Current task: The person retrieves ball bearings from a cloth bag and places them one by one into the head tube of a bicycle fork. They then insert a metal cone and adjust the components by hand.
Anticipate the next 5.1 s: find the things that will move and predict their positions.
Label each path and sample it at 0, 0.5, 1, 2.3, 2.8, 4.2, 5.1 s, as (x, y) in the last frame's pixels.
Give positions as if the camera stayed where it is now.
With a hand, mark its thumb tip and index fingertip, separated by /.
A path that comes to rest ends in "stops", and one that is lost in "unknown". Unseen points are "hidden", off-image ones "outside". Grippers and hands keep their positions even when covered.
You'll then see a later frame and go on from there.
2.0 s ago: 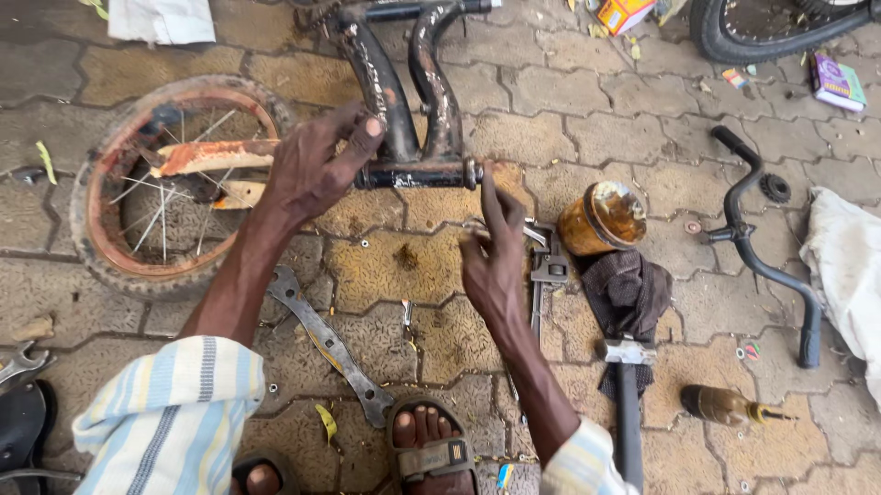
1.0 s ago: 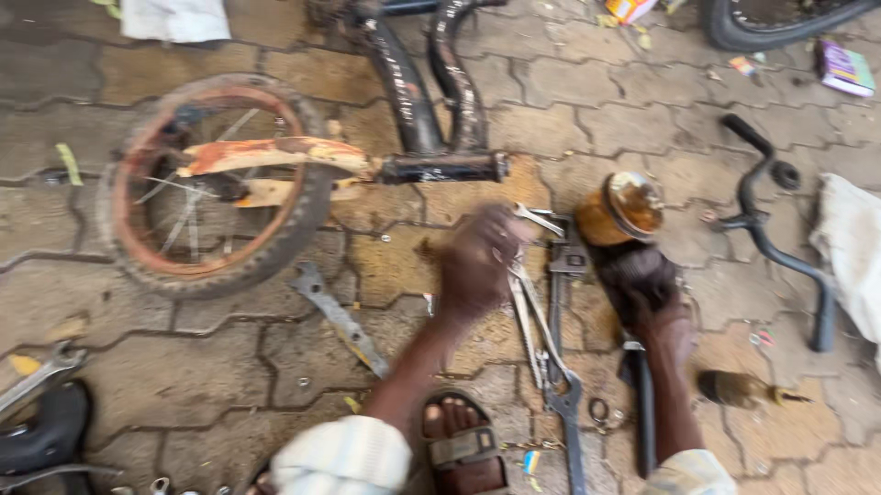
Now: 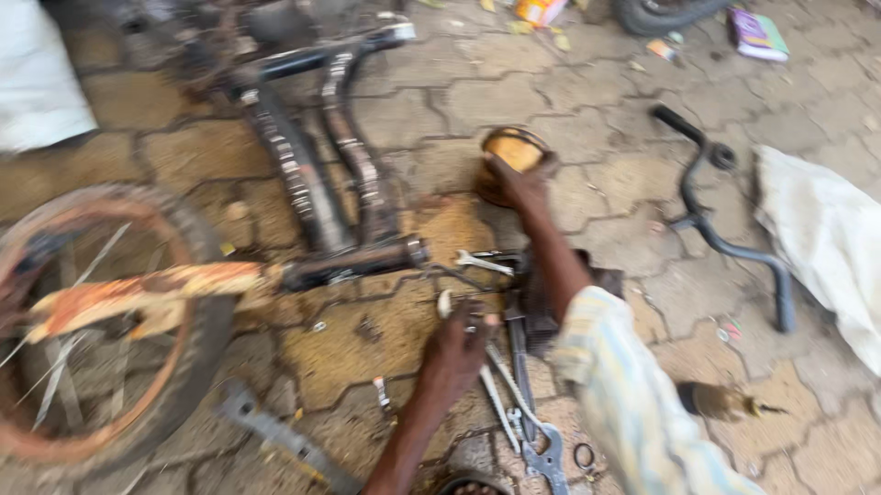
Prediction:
amber grease jar: (512, 162) (566, 194) (561, 181) stops
large white sack: (823, 247) (823, 247) (823, 247) (849, 242) (837, 265) (852, 288) (802, 266)
left hand: (488, 323)/(480, 308) (490, 336)/(480, 325) (456, 359)/(446, 351) (739, 251)/(780, 255) (739, 262)/(808, 265) (736, 285)/(862, 217) (642, 296)/(721, 211)
right hand: (481, 148)/(554, 135) (563, 243)/(616, 194) (757, 249)/(809, 240) (815, 252)/(830, 218) (769, 233)/(753, 219) (772, 220)/(774, 209) (791, 247)/(768, 242)

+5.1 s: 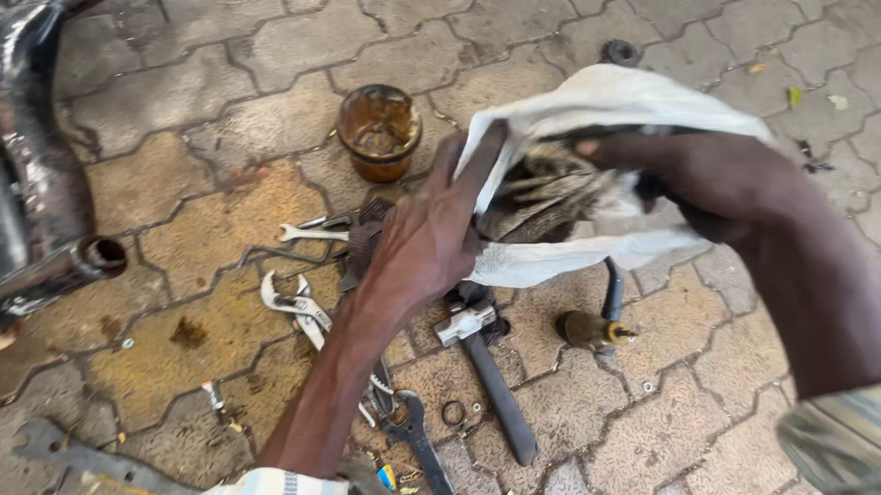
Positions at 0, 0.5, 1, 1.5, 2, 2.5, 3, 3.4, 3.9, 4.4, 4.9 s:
large white sack: (613, 172) (605, 187) (528, 182) stops
small dirty cloth bag: (551, 197) (571, 195) (344, 238) (253, 284) (290, 249) (331, 243) (341, 252) (331, 255) (297, 268) (259, 288) (259, 288)
small blue box: hidden hidden hidden hidden hidden hidden (333, 264) (326, 266) (295, 266) (233, 355) (231, 309)
left hand: (458, 243)/(502, 127) (530, 225)/(510, 136) (302, 267)/(296, 237) (276, 372)/(273, 324) (305, 302)/(301, 295) (323, 282)/(268, 242) (330, 326)/(271, 252) (322, 308)/(261, 240) (254, 299)/(224, 279) (141, 325)/(213, 288) (166, 330)/(210, 301)
right hand: (597, 152)/(589, 148) (600, 197)/(590, 172) (357, 238)/(368, 220) (336, 209)/(309, 195) (327, 240)/(318, 228) (347, 250)/(349, 231) (356, 266)/(351, 245) (351, 276)/(334, 245) (291, 289)/(298, 258) (263, 362)/(229, 345) (254, 322)/(236, 298)

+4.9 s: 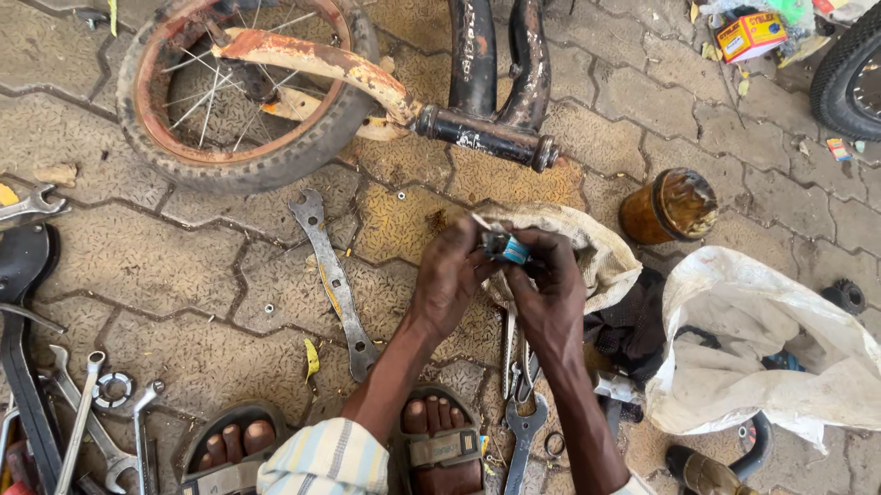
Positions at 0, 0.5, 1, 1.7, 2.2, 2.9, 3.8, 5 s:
small blue box: (511, 249) (485, 260) (488, 244) (442, 297) stops
small clear plastic packet: hidden hidden (470, 212) (435, 214) (451, 217) (469, 214) (432, 233) (432, 231)
left hand: (472, 227)/(494, 229) (444, 210)/(459, 215) (472, 217)/(471, 219) (426, 186)/(428, 190) (431, 193)/(440, 198) (454, 208)/(462, 209) (386, 170)/(447, 172) (350, 174)/(430, 168)
right hand: (508, 268)/(518, 244) (479, 275)/(490, 255) (482, 259)/(492, 241) (491, 246)/(504, 224) (460, 237)/(463, 214) (488, 212)/(487, 207) (434, 232)/(439, 223) (424, 239)/(431, 225)

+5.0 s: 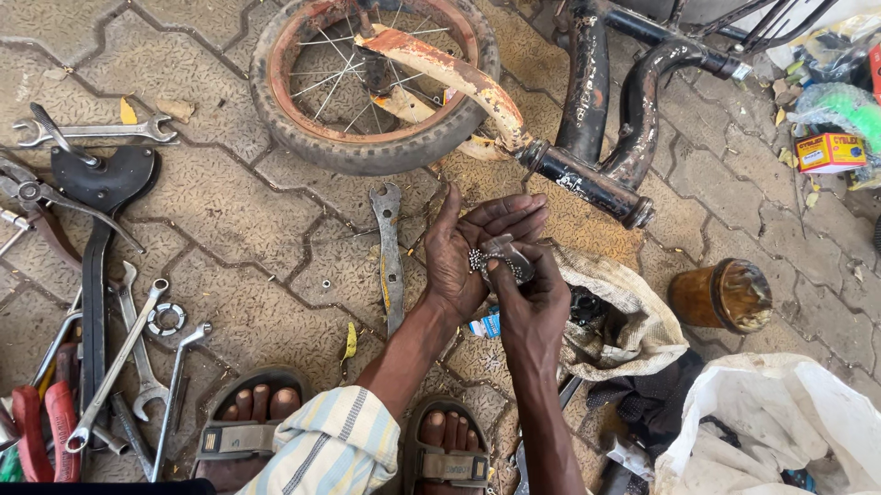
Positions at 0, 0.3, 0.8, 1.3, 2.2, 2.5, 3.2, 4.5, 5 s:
bunch of steel ball bearings: (476, 260) (469, 257) (467, 260) (466, 272) (463, 247) (445, 236) (439, 210) (334, 200) (344, 213)
left hand: (444, 185)/(520, 200) (436, 185)/(511, 196) (440, 192)/(507, 203) (438, 203)/(506, 208) (429, 181)/(512, 182) (427, 172)/(483, 185) (395, 138)/(446, 139) (275, 132)/(309, 132) (295, 148)/(325, 148)
right hand: (495, 264)/(504, 252) (501, 258)/(503, 249) (515, 267)/(504, 262) (579, 318)/(587, 318) (466, 260)/(472, 231) (458, 242)/(467, 233) (635, 192)/(656, 180) (539, 166)/(543, 166) (532, 169)/(538, 167)

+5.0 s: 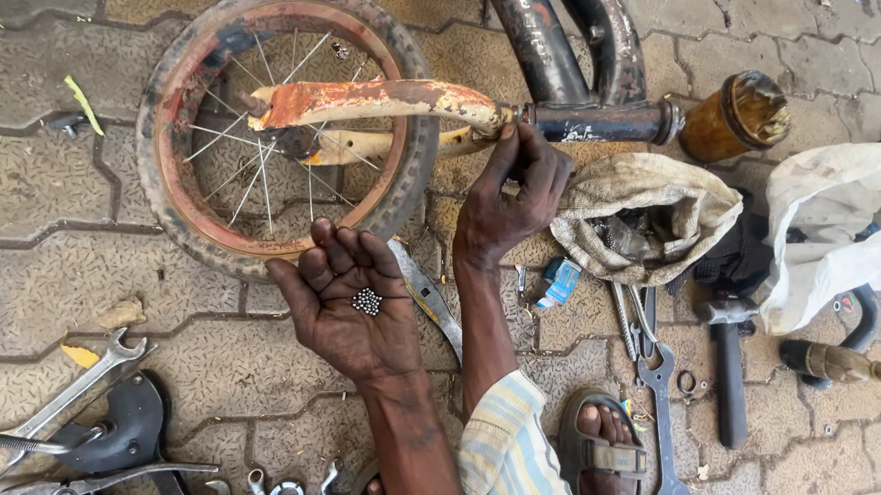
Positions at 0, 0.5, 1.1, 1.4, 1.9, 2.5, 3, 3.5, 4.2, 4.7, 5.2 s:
bunch of steel ball bearings: (366, 301) (333, 304) (348, 307) (375, 304) (441, 256) (471, 228) (506, 192) (509, 187) (503, 187) (492, 184) (465, 220)
left hand: (268, 270)/(304, 259) (228, 281)/(267, 269) (250, 278)/(291, 277) (278, 264)/(331, 242) (379, 204)/(462, 167) (441, 169)/(494, 145) (461, 131)/(502, 119) (457, 127)/(512, 111) (458, 114)/(503, 107) (460, 109)/(521, 102) (444, 153)/(498, 140)
right hand: (513, 130)/(518, 125) (515, 128)/(521, 124) (509, 125)/(513, 126) (483, 175)/(490, 164) (449, 267)/(437, 236) (538, 121)/(543, 116) (532, 125)/(537, 104) (544, 107)/(546, 92) (535, 161)/(536, 123) (511, 190)/(520, 129) (591, 237)/(598, 230)

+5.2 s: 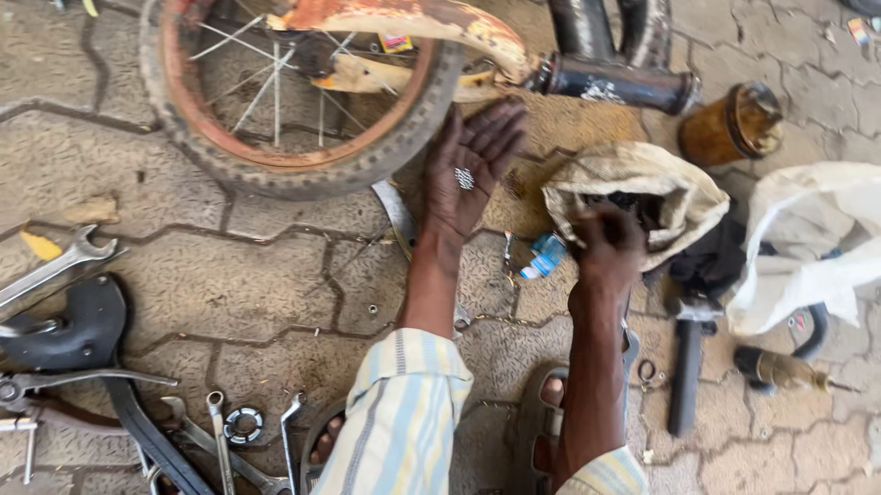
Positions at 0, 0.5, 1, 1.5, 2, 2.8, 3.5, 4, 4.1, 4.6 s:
bunch of steel ball bearings: (464, 177) (509, 181) (517, 65) (456, 190) (478, 176) (485, 161) stops
flat multi-hole spanner: (399, 220) (385, 212) (428, 259) (461, 295) hidden hidden hidden hidden hidden hidden
thin metal spoke: (344, 265) (394, 233) (459, 191) (546, 135) (511, 188) (530, 134) stops
left hand: (454, 104)/(509, 101) (504, 106)/(559, 115) outside (451, 113)/(484, 105) (481, 111)/(509, 99) (497, 95)/(523, 90) (501, 99)/(524, 89) (496, 101)/(522, 97) stops
right hand: (582, 217)/(589, 212) (383, 249)/(376, 226) (477, 187)/(485, 152) (537, 150)/(534, 142) (539, 116)/(541, 110) (529, 115)/(542, 102) stops

